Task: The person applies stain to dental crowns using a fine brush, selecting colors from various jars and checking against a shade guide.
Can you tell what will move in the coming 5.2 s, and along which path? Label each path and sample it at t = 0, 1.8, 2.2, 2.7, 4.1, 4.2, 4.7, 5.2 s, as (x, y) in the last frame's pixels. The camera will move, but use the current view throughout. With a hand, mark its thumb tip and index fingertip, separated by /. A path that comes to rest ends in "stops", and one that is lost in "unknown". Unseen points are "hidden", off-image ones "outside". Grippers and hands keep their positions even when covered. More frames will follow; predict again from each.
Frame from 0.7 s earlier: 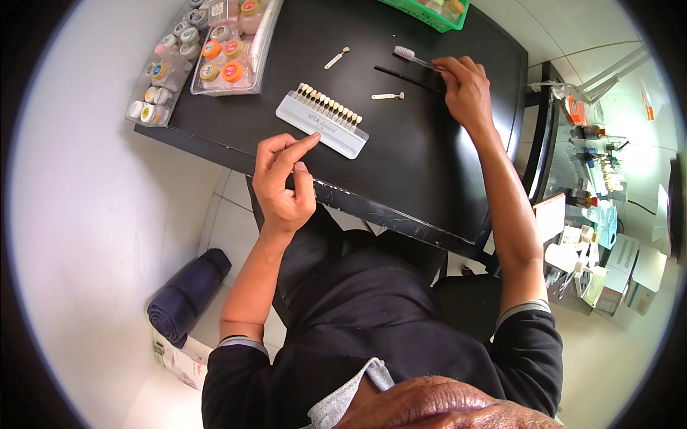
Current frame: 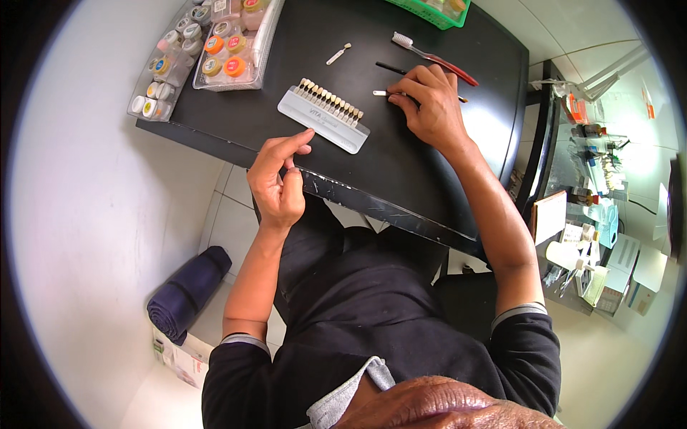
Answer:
single tooth shade tab: (389, 93) (372, 120) (370, 121) stops
single tooth shade tab: (338, 55) (338, 55) (338, 55) (338, 55) (338, 55) (338, 55) (341, 55) (367, 105)
left hand: (289, 171)/(308, 133) (295, 172)/(320, 139) (346, 179)/(355, 159) stops
right hand: (395, 97)/(392, 90) (379, 109)/(381, 107) (376, 114)/(374, 109) (377, 113)/(378, 105) (374, 118)/(379, 116) (374, 117)/(378, 116) (354, 50)/(349, 47) (384, 92)/(372, 89)

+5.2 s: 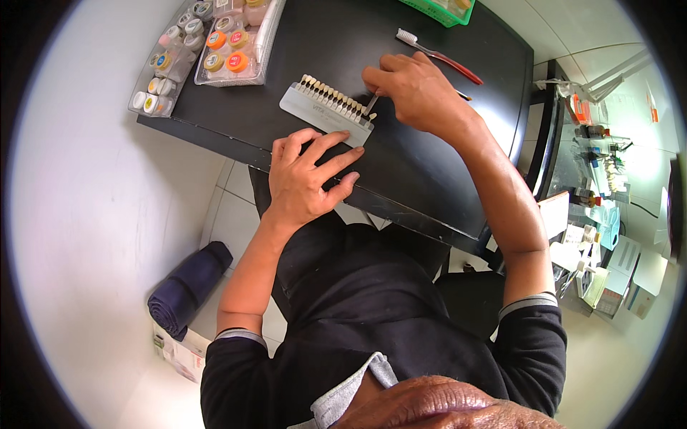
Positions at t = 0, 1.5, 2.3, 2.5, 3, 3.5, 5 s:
grey VITA shade guide: (327, 112) (327, 112) (327, 112) (327, 112) (327, 112) (327, 112) (395, 149)
left hand: (351, 175)/(358, 153) (351, 169)/(361, 149) (302, 163)/(320, 133) (289, 161)/(307, 129) (286, 158)/(301, 128) (315, 164)/(340, 145) (296, 158)/(312, 132)
right hand: (390, 89)/(378, 86) (373, 109)/(369, 97) (465, 231)/(475, 226) (541, 293)/(553, 279) (586, 335)/(588, 308) (472, 232)/(481, 223) (410, 169)/(408, 124)

